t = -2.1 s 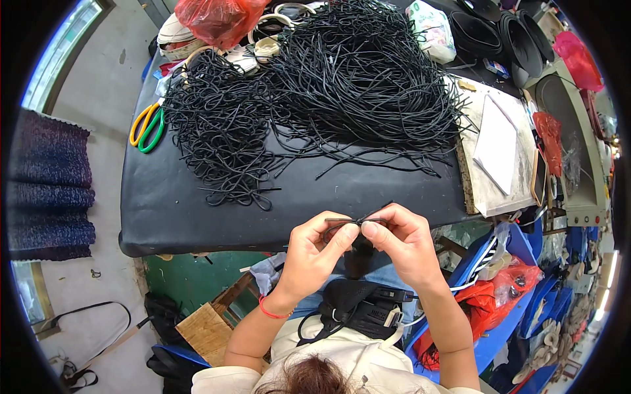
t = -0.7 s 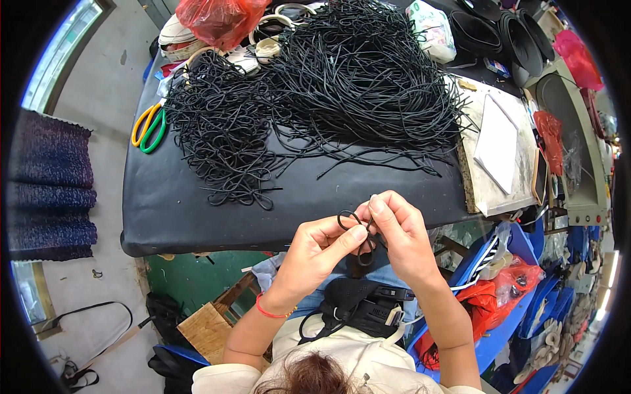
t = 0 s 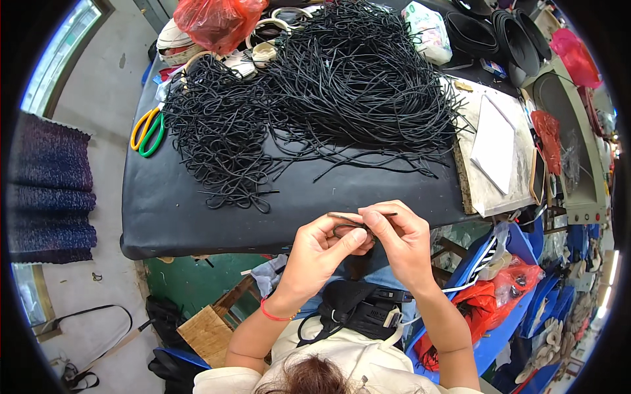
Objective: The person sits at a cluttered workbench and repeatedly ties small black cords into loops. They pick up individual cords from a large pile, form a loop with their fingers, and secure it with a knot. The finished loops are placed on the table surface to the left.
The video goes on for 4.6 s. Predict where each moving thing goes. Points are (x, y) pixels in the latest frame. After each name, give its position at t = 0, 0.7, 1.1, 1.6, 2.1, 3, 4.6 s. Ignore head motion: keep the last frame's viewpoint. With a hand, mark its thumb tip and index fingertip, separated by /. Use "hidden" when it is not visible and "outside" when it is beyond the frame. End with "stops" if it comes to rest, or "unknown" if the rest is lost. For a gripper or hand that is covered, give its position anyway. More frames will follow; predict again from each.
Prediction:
short black cord: (363, 226) (313, 207) hidden hidden hidden hidden hidden
short black cord: hidden hidden (373, 164) (344, 186) (334, 192) (352, 226) (346, 212)
left hand: (360, 231)/(365, 221) (307, 215)/(307, 205) (293, 197)/(292, 172) (342, 211)/(352, 205) (330, 200)/(341, 197) (340, 224)/(346, 222) (345, 222)/(334, 204)
right hand: (369, 216)/(364, 215) (362, 191)/(364, 184) (368, 190)/(369, 182) (383, 187)/(386, 174) (356, 213)/(351, 197) (377, 223)/(373, 210) (351, 216)/(361, 207)

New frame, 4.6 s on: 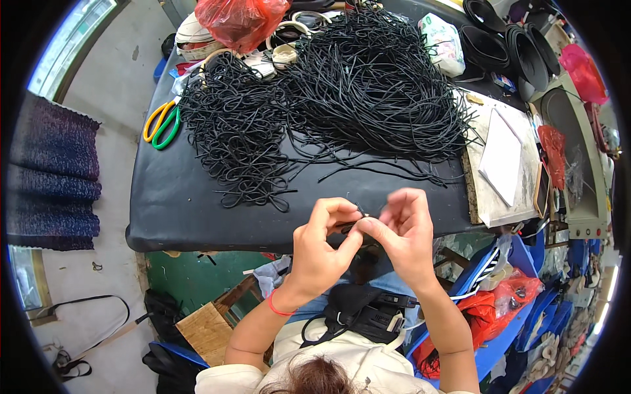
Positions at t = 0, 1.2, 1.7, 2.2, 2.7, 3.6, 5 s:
short black cord: (361, 216) (374, 232) (369, 224) (358, 214) (368, 227) (377, 225) (378, 216)
left hand: (360, 225)/(350, 207) (374, 247)/(378, 235) (364, 230)/(367, 231) (364, 218)/(368, 206) (373, 236)/(382, 237) (368, 228)/(374, 221) (373, 223)/(376, 228)
right hand: (366, 219)/(376, 211) (387, 201)/(386, 224) (379, 226)/(376, 224) (376, 232)/(371, 230) (381, 218)/(372, 220) (388, 223)/(382, 223) (384, 213)/(387, 221)

